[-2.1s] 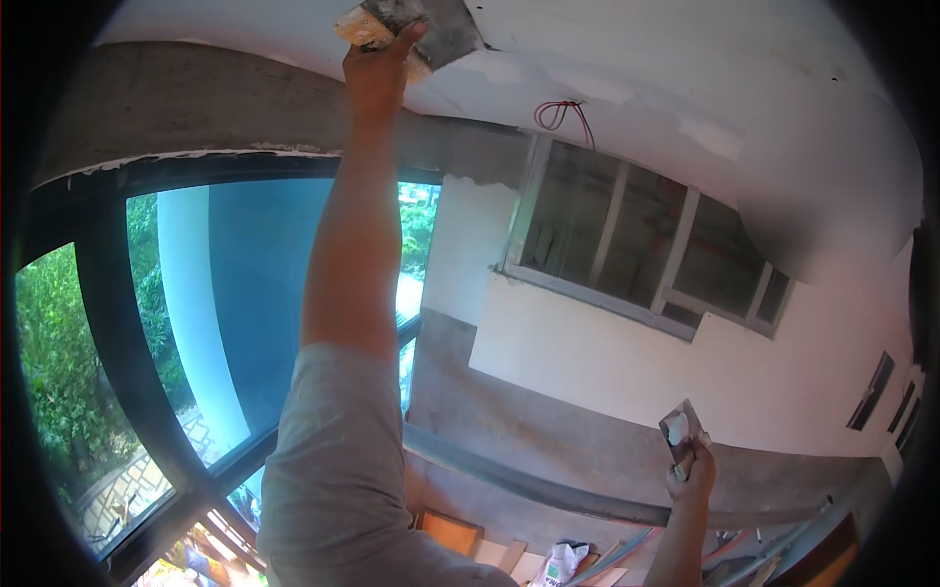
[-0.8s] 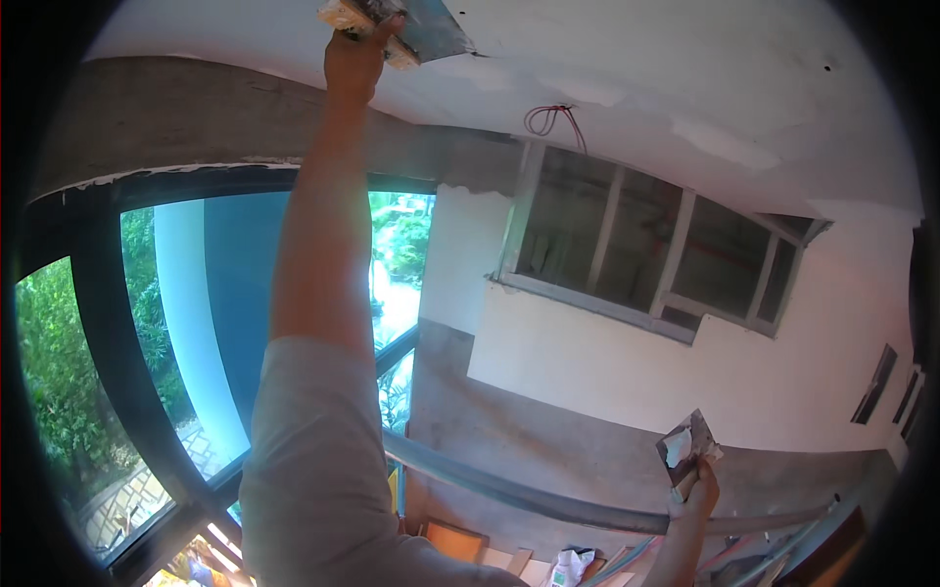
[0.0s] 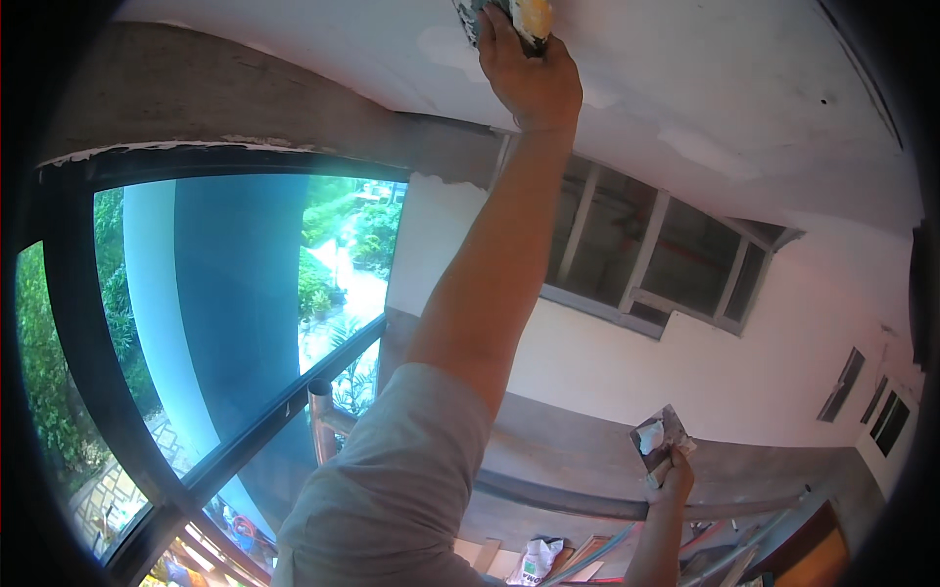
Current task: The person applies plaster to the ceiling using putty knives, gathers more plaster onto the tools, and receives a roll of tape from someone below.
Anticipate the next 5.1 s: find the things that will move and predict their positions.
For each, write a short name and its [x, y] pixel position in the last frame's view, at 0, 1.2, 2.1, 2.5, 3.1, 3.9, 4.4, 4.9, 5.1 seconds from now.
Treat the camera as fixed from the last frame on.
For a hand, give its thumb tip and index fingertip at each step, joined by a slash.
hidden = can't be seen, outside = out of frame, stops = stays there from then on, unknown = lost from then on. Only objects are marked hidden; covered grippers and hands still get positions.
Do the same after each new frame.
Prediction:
wide putty knife with yellow handle: hidden [425, 27] [371, 54] [450, 58] [314, 2] [610, 548] [645, 579] [675, 549] [669, 457]
plaster-covered putty knife with wooden handle: [661, 442] [665, 445] [660, 440] [664, 444] [667, 445] [667, 570] outside outside [651, 564]
right hand: [677, 443]/[673, 435] [682, 444]/[677, 436] [679, 446]/[677, 440] [681, 447]/[678, 439] [682, 447]/[681, 435] [685, 572]/[681, 552] outside outside [667, 574]/[680, 558]

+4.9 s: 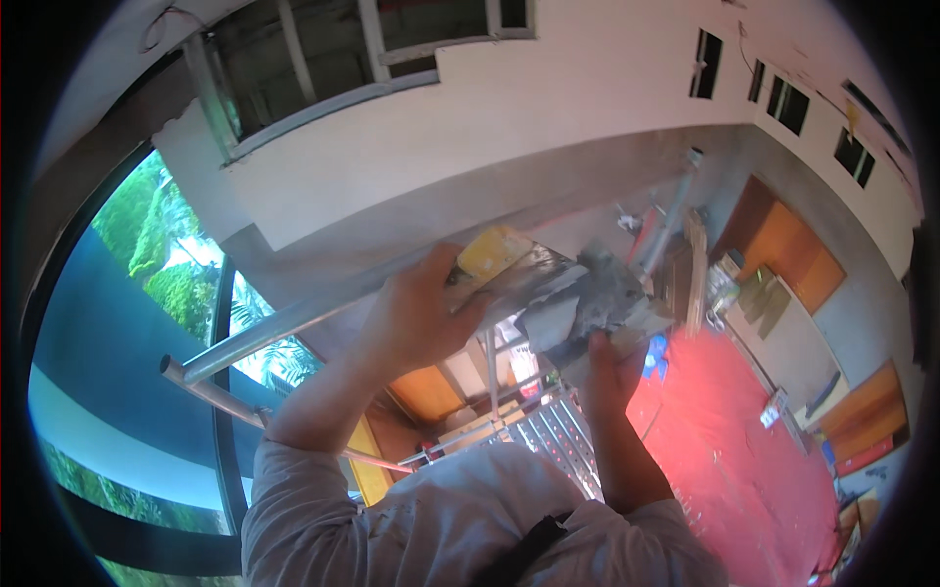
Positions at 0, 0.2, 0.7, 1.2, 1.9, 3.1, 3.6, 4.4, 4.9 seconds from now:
wide putty knife with yellow handle: [502, 271] [360, 186] hidden hidden hidden hidden hidden hidden hidden
plaster-covered putty knife with wooden handle: [590, 308] [512, 298] [453, 149] [472, 169] [463, 169] [463, 166] [462, 164] [477, 171] [467, 170]
left hand: [481, 295]/[457, 252] [354, 206]/[324, 191] unknown
right hand: [595, 334]/[620, 304] [536, 301]/[547, 275] [469, 146]/[459, 146] [486, 161]/[477, 156] [479, 160]/[470, 156] [475, 156]/[469, 154] [479, 156]/[472, 156] [494, 163]/[485, 160] [487, 164]/[482, 159]

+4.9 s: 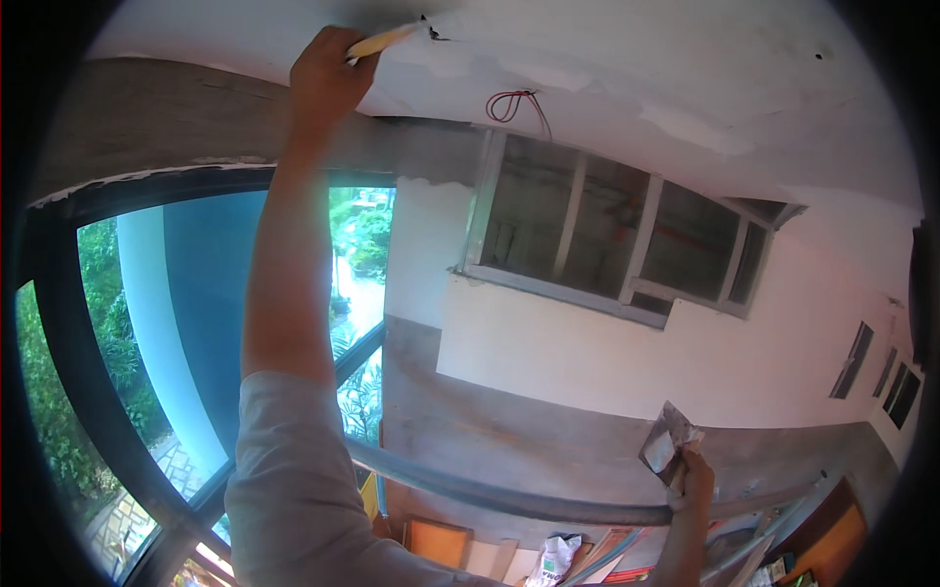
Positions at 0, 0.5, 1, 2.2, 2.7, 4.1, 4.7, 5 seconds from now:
wide putty knife with yellow handle: [385, 38] [237, 5] [394, 44] [699, 294] outside outside outside [604, 582]
plaster-covered putty knife with wooden handle: [670, 442] [668, 443] [673, 444] [702, 479] outside outside outside outside
left hand: [378, 41]/[348, 33] outside [405, 45]/[377, 45] [690, 282]/[658, 254] outside/[633, 576] [606, 583]/[617, 584] outside outside/[601, 579]
right hand: [689, 447]/[685, 438] [689, 444]/[683, 435] [691, 449]/[687, 440] [715, 490]/[708, 485] outside outside outside outside

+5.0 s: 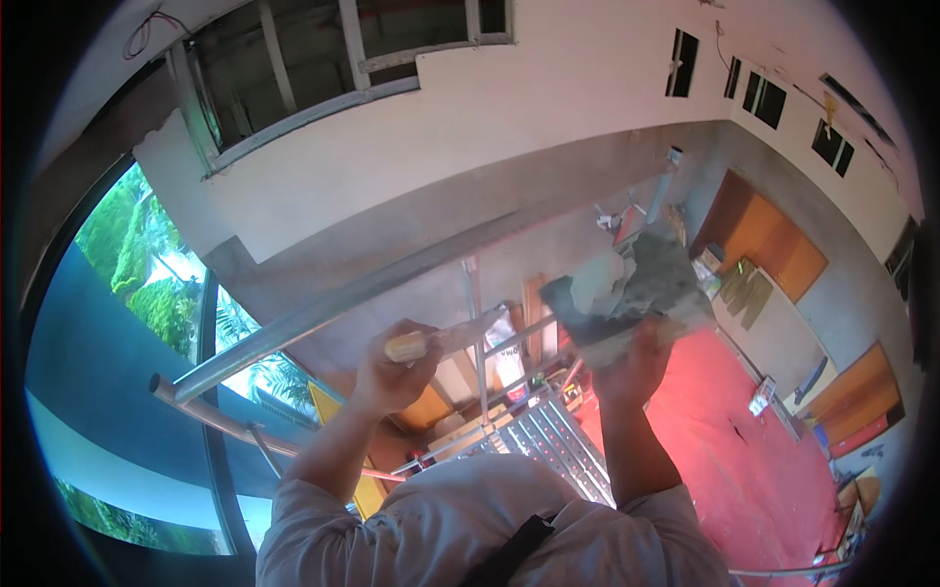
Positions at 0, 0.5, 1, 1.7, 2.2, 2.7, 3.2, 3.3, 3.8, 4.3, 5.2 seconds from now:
wide putty knife with yellow handle: [448, 338] [255, 156] hidden hidden hidden hidden hidden hidden [124, 49] [124, 34] hidden
plaster-covered putty knife with wooden handle: [629, 296] [428, 251] [452, 157] [455, 179] [461, 177] [462, 177] [467, 177] [468, 178] [470, 181] [462, 181] [460, 179]
left hand: [440, 356]/[440, 336] [240, 171]/[230, 169] unknown
right hand: [642, 319]/[638, 295] [434, 268]/[441, 249] [457, 149]/[464, 139] [461, 163]/[474, 156] [466, 163]/[479, 159] [467, 162]/[479, 159] [474, 163]/[488, 158] [474, 164]/[487, 159] [474, 165]/[488, 160] [469, 167]/[480, 161] [466, 163]/[481, 161]

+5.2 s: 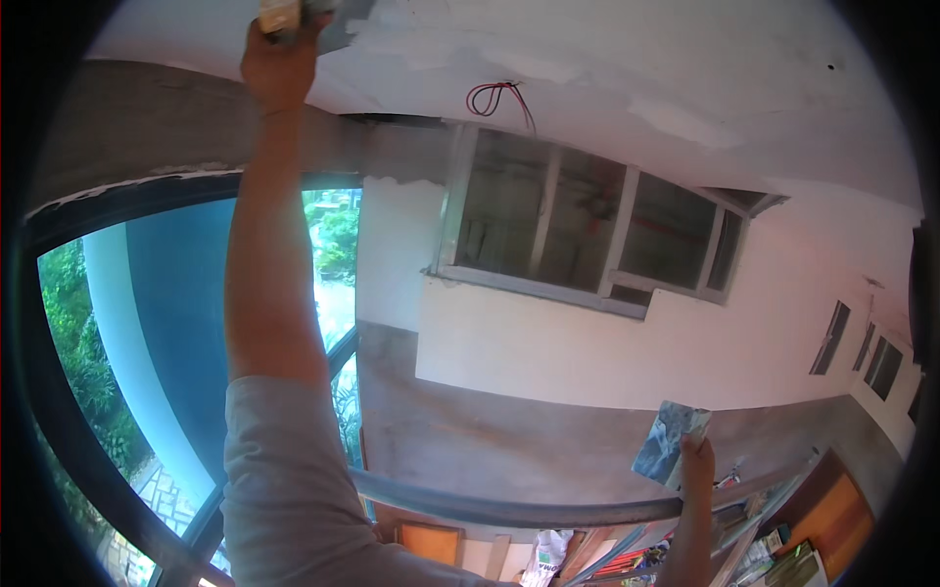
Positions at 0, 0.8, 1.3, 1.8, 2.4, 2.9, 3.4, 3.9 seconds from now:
wide putty knife with yellow handle: [316, 19] outside [313, 69] [370, 8] [238, 19] [581, 575] outside outside
plaster-covered putty knife with wooden handle: [670, 443] [671, 441] [669, 440] [667, 437] [680, 437] outside outside outside
left hand: [341, 14]/[294, 8] outside [336, 90]/[320, 81] outside [217, 94]/[190, 51] [588, 541]/[582, 537] outside/[580, 569] outside
right hand: [685, 435]/[691, 433] [685, 433]/[687, 431] [686, 431]/[686, 428] [680, 426]/[681, 425] [697, 437]/[688, 426] outside/[619, 576] outside outside/[716, 586]

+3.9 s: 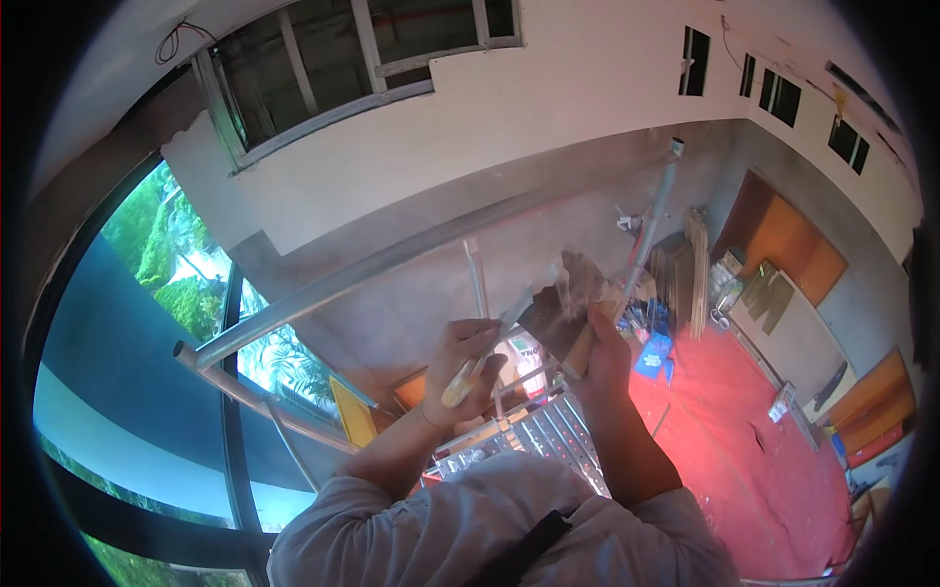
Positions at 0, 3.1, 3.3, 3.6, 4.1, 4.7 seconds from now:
wide putty knife with yellow handle: [488, 349] [87, 95] [296, 163] [603, 391] [614, 381] [577, 365]
plaster-covered putty knife with wooden handle: [570, 311] [563, 352] [570, 349] [640, 370] [676, 437] [619, 477]
left hand: [490, 353]/[489, 332] [99, 118]/[93, 106] [307, 209]/[276, 190] [591, 405]/[600, 390] [598, 395]/[616, 391] [578, 367]/[583, 368]
right hand: [594, 306]/[581, 293] [572, 355]/[574, 343] [597, 346]/[579, 331] [657, 377]/[640, 366] [693, 453]/[687, 439] [629, 495]/[626, 477]

